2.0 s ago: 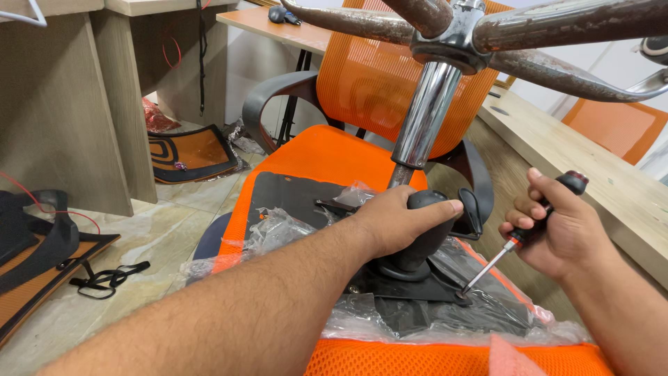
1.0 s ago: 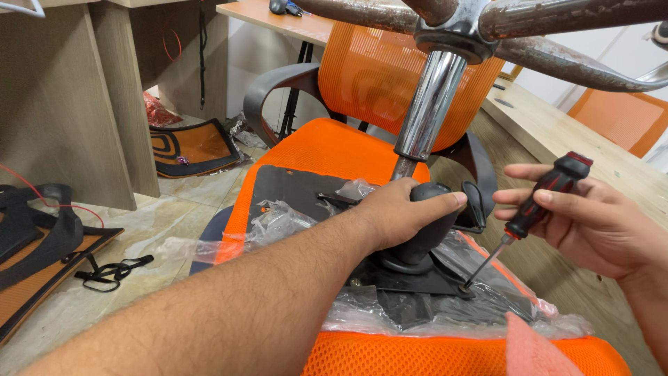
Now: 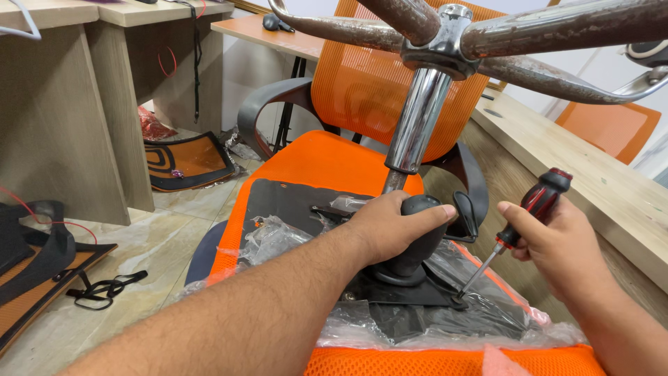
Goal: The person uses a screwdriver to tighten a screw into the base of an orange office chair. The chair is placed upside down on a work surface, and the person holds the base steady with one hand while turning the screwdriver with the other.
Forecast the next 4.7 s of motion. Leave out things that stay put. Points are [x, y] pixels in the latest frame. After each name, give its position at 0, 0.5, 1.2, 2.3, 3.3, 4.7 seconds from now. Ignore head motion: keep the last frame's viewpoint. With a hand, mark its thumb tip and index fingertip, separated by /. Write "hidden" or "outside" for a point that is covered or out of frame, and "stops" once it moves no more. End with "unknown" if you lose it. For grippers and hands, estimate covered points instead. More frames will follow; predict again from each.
red and black screwdriver: [517, 229] [511, 225] [517, 230] [513, 228] [501, 225] [516, 233]
left hand: [451, 214]/[416, 218] [449, 215]/[415, 218] [450, 216]/[420, 218] [447, 214]/[417, 219] [447, 214]/[419, 220] [456, 229]/[437, 181]
right hand: [507, 206]/[517, 212] [511, 215]/[505, 203] [516, 215]/[524, 214] [515, 190]/[509, 201] [546, 151]/[519, 192] [558, 152]/[537, 196]

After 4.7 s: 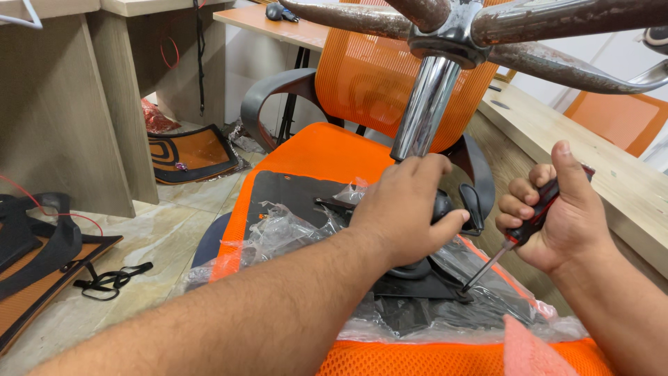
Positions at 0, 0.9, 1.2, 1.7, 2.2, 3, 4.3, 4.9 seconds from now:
red and black screwdriver: [526, 226] [516, 224] [519, 226] [505, 220] [506, 221] [503, 218] stops
left hand: [465, 222]/[445, 173] [448, 312]/[444, 315] [449, 310]/[451, 313] stops
right hand: [571, 143]/[549, 188] [579, 145]/[536, 185] [580, 152]/[552, 198] [572, 136]/[518, 183] [581, 150]/[516, 178] [563, 158]/[510, 182] [555, 157]/[501, 183] [565, 160]/[505, 189]

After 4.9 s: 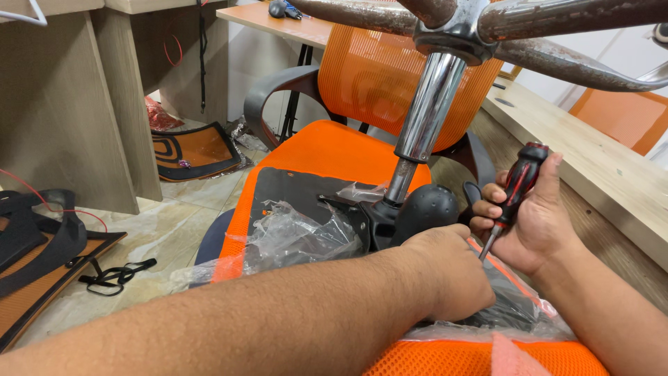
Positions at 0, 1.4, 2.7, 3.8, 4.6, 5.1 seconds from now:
right hand: [571, 155]/[510, 184] [565, 157]/[508, 185] [553, 156]/[503, 190] [558, 159]/[507, 186] [571, 160]/[507, 186] [542, 156]/[502, 181]

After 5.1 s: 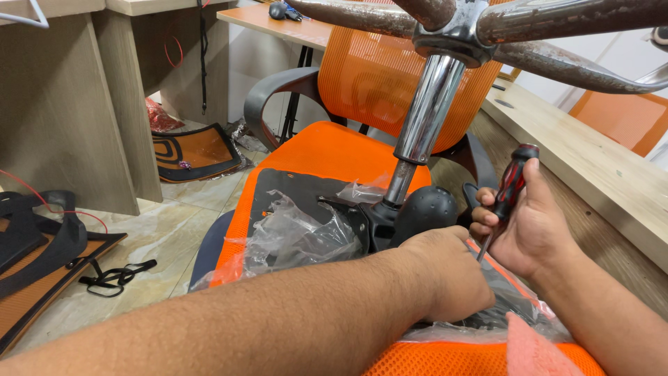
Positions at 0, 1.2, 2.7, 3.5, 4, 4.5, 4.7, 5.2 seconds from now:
red and black screwdriver: [499, 215] [503, 213] [496, 211] [505, 213] [501, 212] [487, 209] stops
right hand: [542, 155]/[502, 180] [557, 159]/[506, 185] [539, 160]/[497, 179] [543, 167]/[498, 192] [539, 173]/[498, 191] [518, 173]/[482, 188] [516, 171]/[480, 185] [514, 177]/[482, 183]

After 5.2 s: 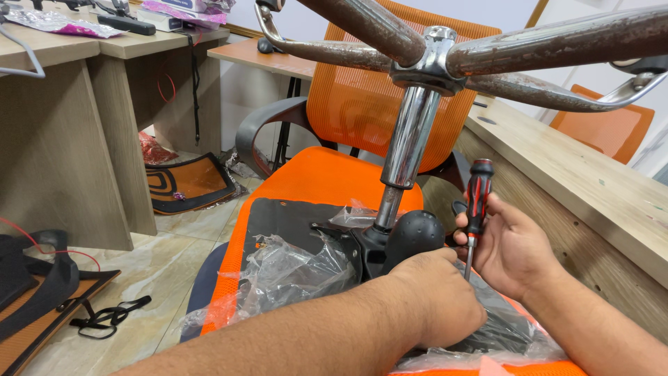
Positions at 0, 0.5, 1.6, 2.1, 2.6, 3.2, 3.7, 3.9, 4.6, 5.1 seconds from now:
right hand: [494, 195]/[465, 201] [502, 190]/[460, 201] [480, 197]/[452, 200] [489, 191]/[459, 202] [485, 195]/[467, 202] [480, 197]/[465, 201] [495, 188]/[466, 205] [493, 192]/[463, 207] [500, 193]/[468, 197] [499, 191]/[465, 201]

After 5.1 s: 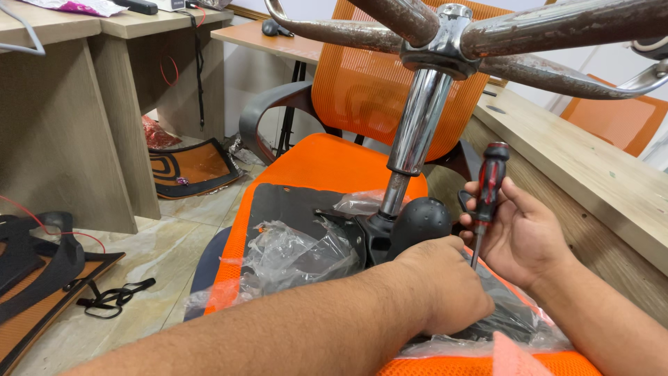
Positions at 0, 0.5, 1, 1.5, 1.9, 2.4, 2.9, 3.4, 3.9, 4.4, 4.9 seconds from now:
right hand: [510, 181]/[475, 191] [513, 176]/[476, 190] [520, 174]/[481, 192] [494, 183]/[481, 191] [509, 181]/[476, 186] [504, 191]/[479, 189] [513, 187]/[488, 191] [512, 191]/[479, 184] [487, 203]/[488, 196] [492, 202]/[491, 195] [498, 205]/[481, 195]

